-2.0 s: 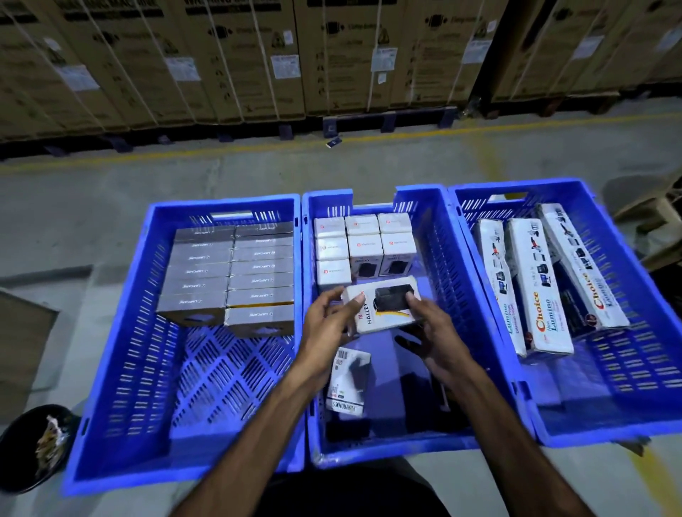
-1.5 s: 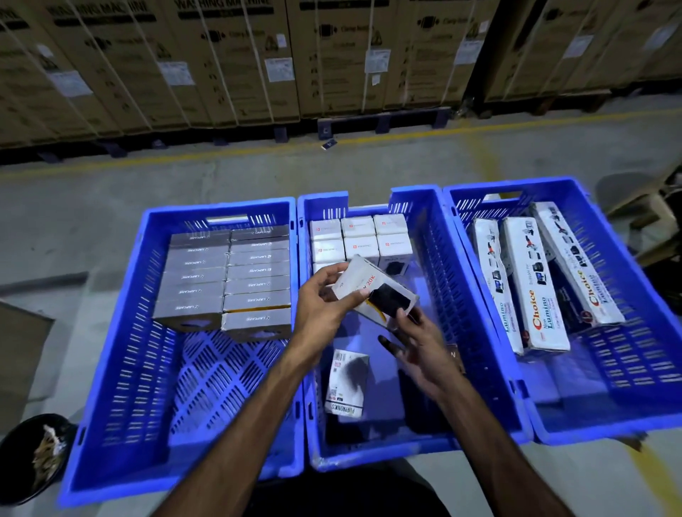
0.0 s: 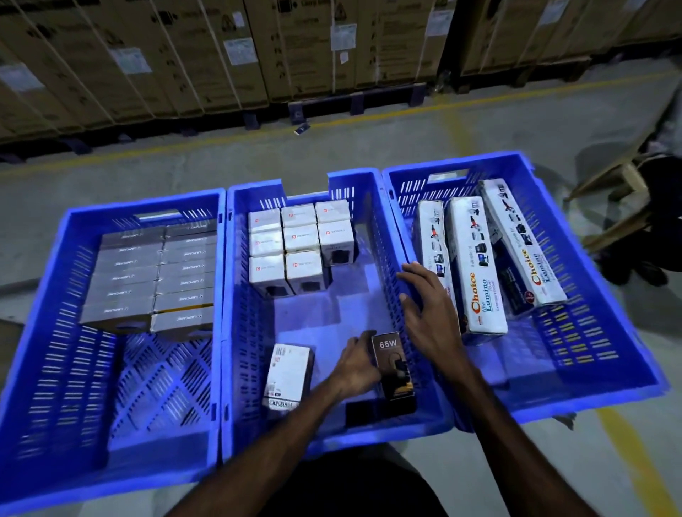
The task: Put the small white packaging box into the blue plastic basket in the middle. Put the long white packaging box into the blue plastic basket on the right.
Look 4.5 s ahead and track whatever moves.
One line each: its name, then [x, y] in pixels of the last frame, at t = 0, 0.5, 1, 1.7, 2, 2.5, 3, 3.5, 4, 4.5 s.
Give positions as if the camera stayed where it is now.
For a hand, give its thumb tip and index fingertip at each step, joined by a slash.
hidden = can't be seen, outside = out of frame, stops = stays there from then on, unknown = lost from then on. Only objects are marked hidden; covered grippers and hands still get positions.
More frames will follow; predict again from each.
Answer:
small white and black 65W box: [392, 366] [395, 381] [349, 333] [305, 326] [334, 303] [321, 275] [333, 272] stops
small white Halley box with barcode: [288, 376] [288, 376] [288, 376] [288, 376] [288, 376] [288, 376] [288, 376] [288, 376] [284, 382] [283, 400]
left hand: [398, 377]/[375, 334] [378, 383]/[374, 355] [366, 337]/[328, 298] [317, 338]/[283, 294] [268, 328]/[254, 305] [267, 323]/[262, 312] [266, 323]/[259, 318] [252, 323]/[255, 321] [237, 323]/[244, 320] [239, 324]/[246, 323]
right hand: [410, 297]/[400, 276] [407, 296]/[400, 276] [388, 318]/[387, 290] [336, 335]/[343, 290] [364, 313]/[365, 276] [343, 280]/[351, 249] [355, 273]/[358, 250] [349, 292]/[363, 279] [292, 389]/[301, 355] [287, 381]/[299, 361]

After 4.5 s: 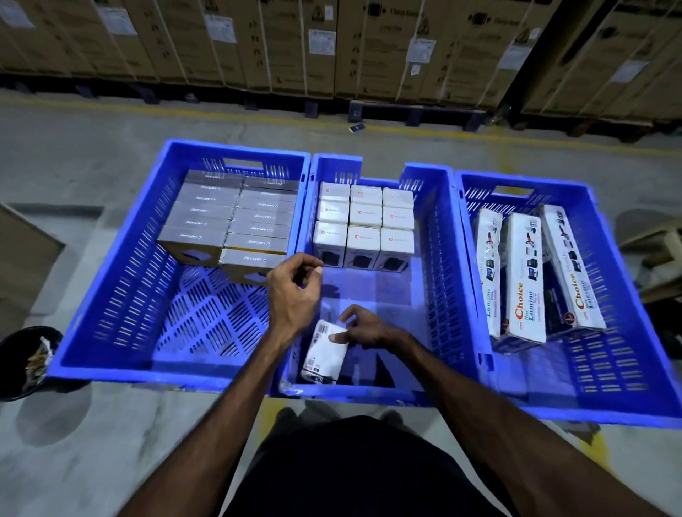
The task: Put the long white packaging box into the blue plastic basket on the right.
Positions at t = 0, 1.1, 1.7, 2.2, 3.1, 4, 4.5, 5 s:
small white Halley box with barcode: [325, 352] [405, 274] [369, 272] [332, 250] [335, 265] stops
long white Choice Lumino box: [524, 279] [524, 279] [524, 279] [524, 279] [524, 279] [524, 279] [530, 274] [536, 267]
left hand: [317, 267]/[321, 268] [384, 280]/[386, 224] [366, 278]/[372, 238] [327, 256]/[329, 224] [319, 266]/[322, 249] [499, 294]/[495, 291] [505, 285]/[504, 286] [500, 284]/[500, 289]
right hand: [329, 338]/[341, 324] [403, 291]/[366, 309] [392, 282]/[365, 317] [427, 281]/[423, 281] [433, 288]/[429, 290] [552, 322]/[549, 318] [523, 298]/[546, 289] [525, 278]/[561, 269]

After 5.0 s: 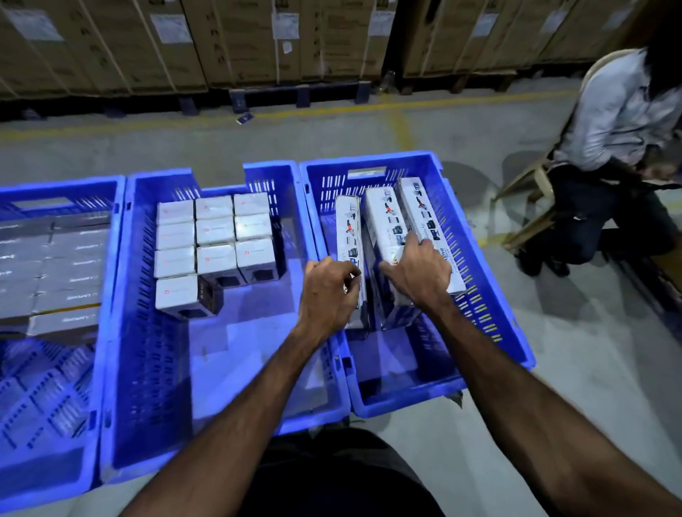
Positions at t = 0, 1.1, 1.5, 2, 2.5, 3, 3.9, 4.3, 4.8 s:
long white Choice Lumino box: [392, 247] [406, 238] stops
narrow long white Choice Lumino box: [351, 256] [351, 256] [354, 262] [358, 263] [371, 245] [377, 243] stops
left hand: [354, 277]/[354, 282] [352, 276]/[354, 275] [354, 270]/[354, 272] [348, 266]/[348, 274] stops
right hand: [380, 263]/[412, 246] [410, 253]/[420, 248] [355, 262]/[367, 244] [349, 271]/[366, 249] [362, 259]/[377, 244] [362, 248]/[367, 223] [376, 277]/[374, 250] [374, 322]/[369, 274] [380, 330]/[368, 277]

